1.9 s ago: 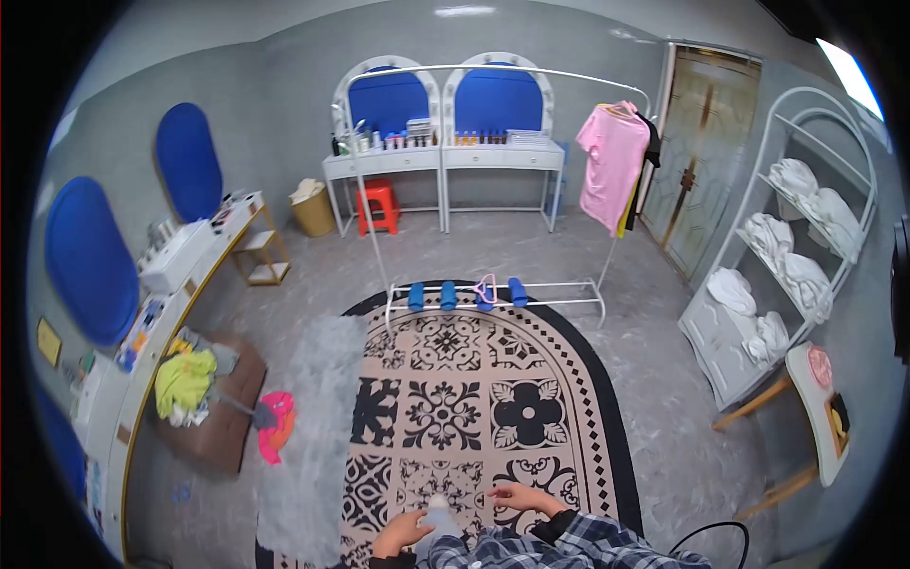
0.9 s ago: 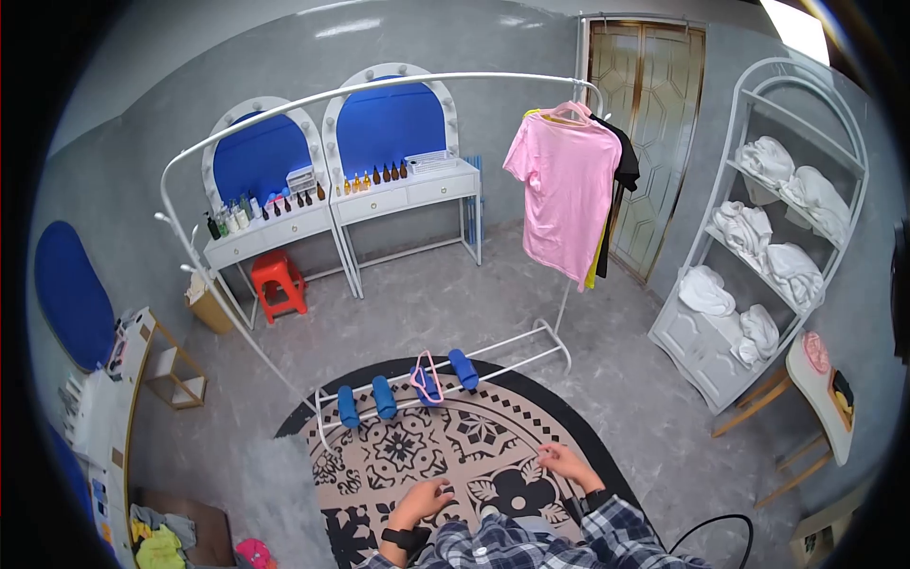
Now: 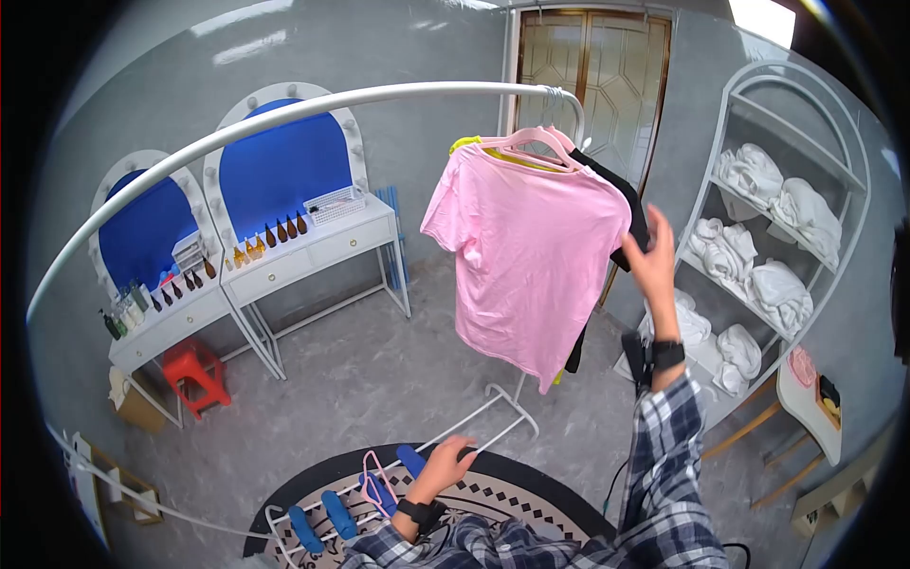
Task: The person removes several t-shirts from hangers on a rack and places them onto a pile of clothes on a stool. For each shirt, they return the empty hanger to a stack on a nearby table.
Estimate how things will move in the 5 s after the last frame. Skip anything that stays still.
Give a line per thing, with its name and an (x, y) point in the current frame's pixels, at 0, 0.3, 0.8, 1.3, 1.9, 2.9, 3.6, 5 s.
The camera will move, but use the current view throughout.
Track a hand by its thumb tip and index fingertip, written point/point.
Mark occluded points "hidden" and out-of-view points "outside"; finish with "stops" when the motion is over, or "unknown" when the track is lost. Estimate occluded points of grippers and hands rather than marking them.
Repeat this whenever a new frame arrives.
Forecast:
light pink t-shirt: (529, 256) (527, 253) (527, 236) (542, 328) (627, 496) outside outside hidden
pink hanger: (532, 139) (532, 138) (527, 121) (552, 239) (657, 457) hidden hidden hidden
left hand: (474, 455)/(474, 443) (479, 413)/(481, 398) (481, 407)/(481, 395) (474, 388)/(464, 358) (580, 477)/(580, 474) (770, 567)/(768, 567) unknown
right hand: (626, 237)/(647, 209) (601, 190)/(607, 182) (590, 181)/(587, 188) (642, 303)/(640, 305) (692, 469)/(701, 454) unknown

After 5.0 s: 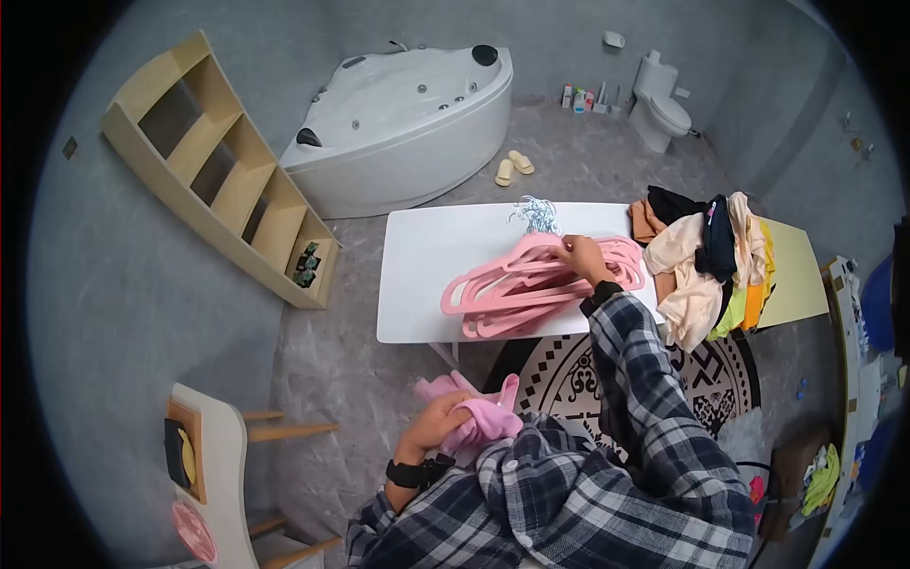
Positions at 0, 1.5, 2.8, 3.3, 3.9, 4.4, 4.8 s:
light pink t-shirt: (479, 418) (755, 384) (734, 245) (716, 244) stops
left hand: (471, 410)/(480, 411) (788, 374)/(792, 358) (753, 241)/(746, 208) (760, 311)/(759, 307) (763, 501)/(760, 505) (751, 565)/(747, 568) outside
right hand: (552, 249)/(567, 248) (793, 389)/(806, 352) (751, 279)/(755, 263) (750, 387)/(749, 384) (737, 528)/(733, 529) outside outside

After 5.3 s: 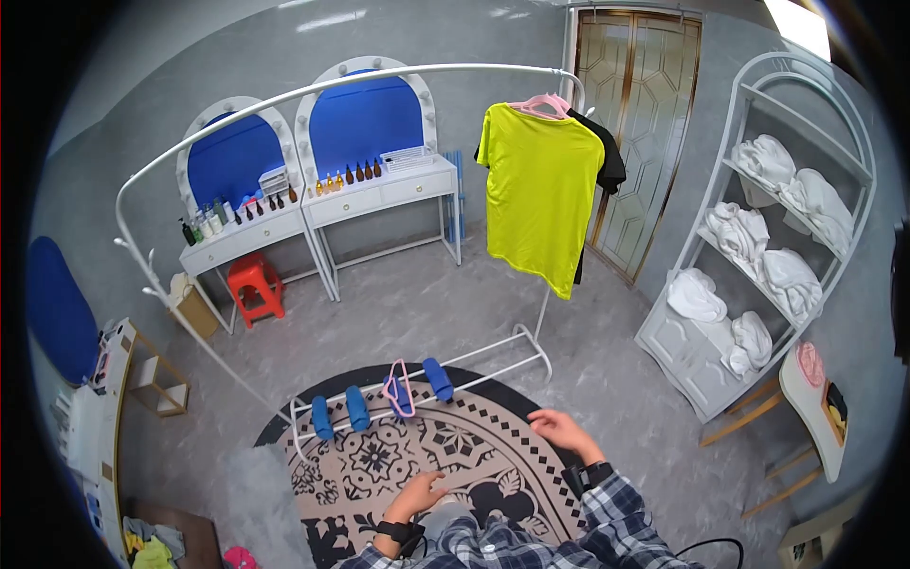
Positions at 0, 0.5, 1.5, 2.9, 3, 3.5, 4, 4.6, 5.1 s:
neon yellow-green t-shirt: (539, 195) (539, 195) (564, 264) outside outside outside outside outside hidden
pink hanger: (539, 105) (539, 105) (552, 184) outside outside outside outside hidden hidden
left hand: (448, 490)/(444, 475) (470, 308)/(468, 302) (502, 203)/(497, 184) (668, 538)/(667, 536) (683, 551)/(681, 549) (746, 568)/(743, 567) outside unknown
right hand: (535, 428)/(531, 417) (584, 166)/(595, 150) (608, 214)/(612, 218) outside outside outside unknown

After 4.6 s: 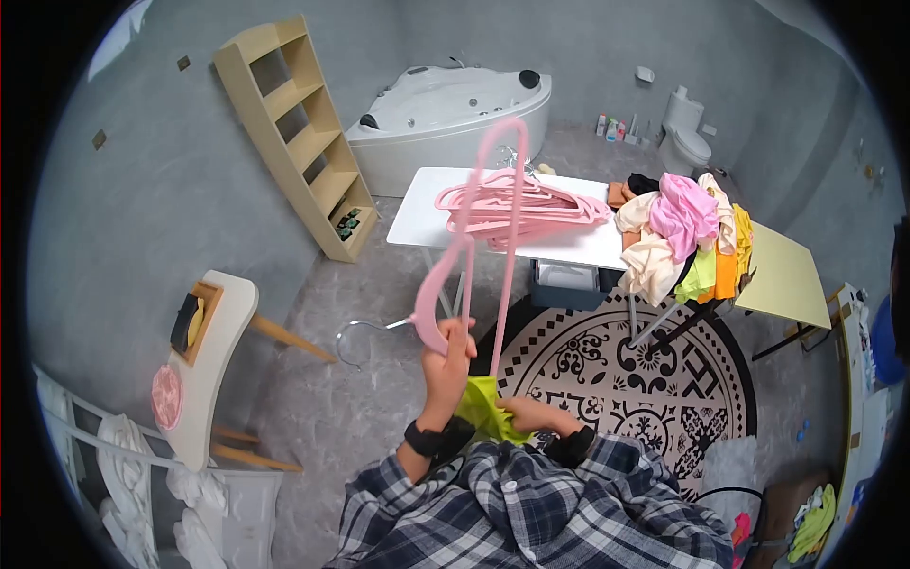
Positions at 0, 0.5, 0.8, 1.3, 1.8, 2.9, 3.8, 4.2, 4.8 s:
neon yellow-green t-shirt: (486, 410) (503, 334) (520, 316) (543, 317) (605, 334) (731, 493) (784, 509) (799, 514) (828, 516)
pink hanger: (476, 263) (483, 157) (461, 121) (521, 189) hidden hidden hidden hidden hidden
left hand: (457, 329)/(468, 328) (467, 172)/(472, 176) (441, 129)/(445, 137) (482, 171)/(482, 163) (584, 314)/(618, 308) (797, 469)/(807, 475) (829, 496)/(830, 493) (836, 501)/(838, 499) (825, 517)/(831, 510)
right hand: (513, 423)/(492, 411) (509, 309)/(495, 306) (527, 266)/(512, 263) (558, 260)/(546, 249) (643, 274)/(649, 258) (777, 483)/(777, 483) (805, 532)/(803, 530) (817, 534)/(816, 531) (796, 539)/(790, 545)

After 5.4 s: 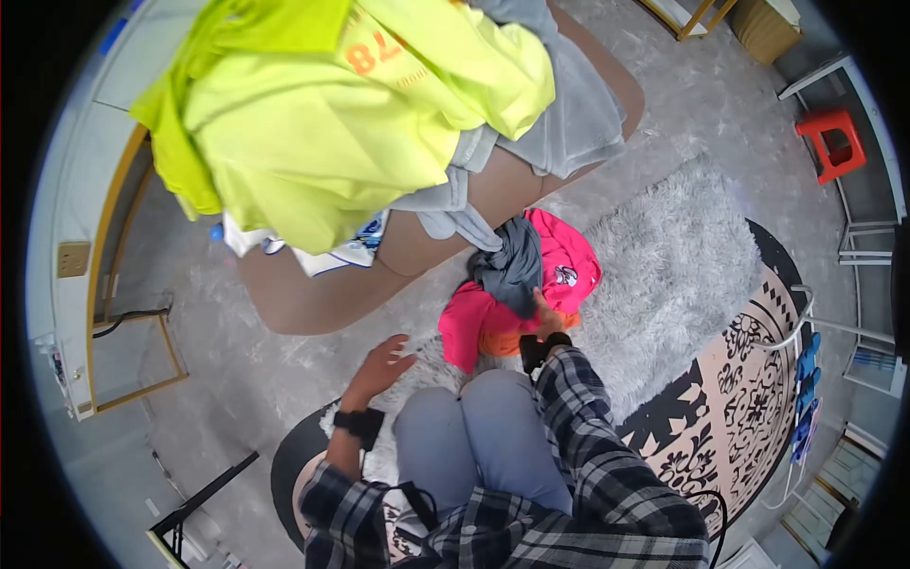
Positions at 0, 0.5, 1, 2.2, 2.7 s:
bundle of hot pink, gray and orange clothes: (518, 287) (522, 291) outside hidden hidden
left hand: (416, 363)/(409, 343) (400, 399)/(383, 357) outside/(249, 566) unknown
right hand: (522, 309)/(544, 305) (540, 302)/(537, 295) unknown

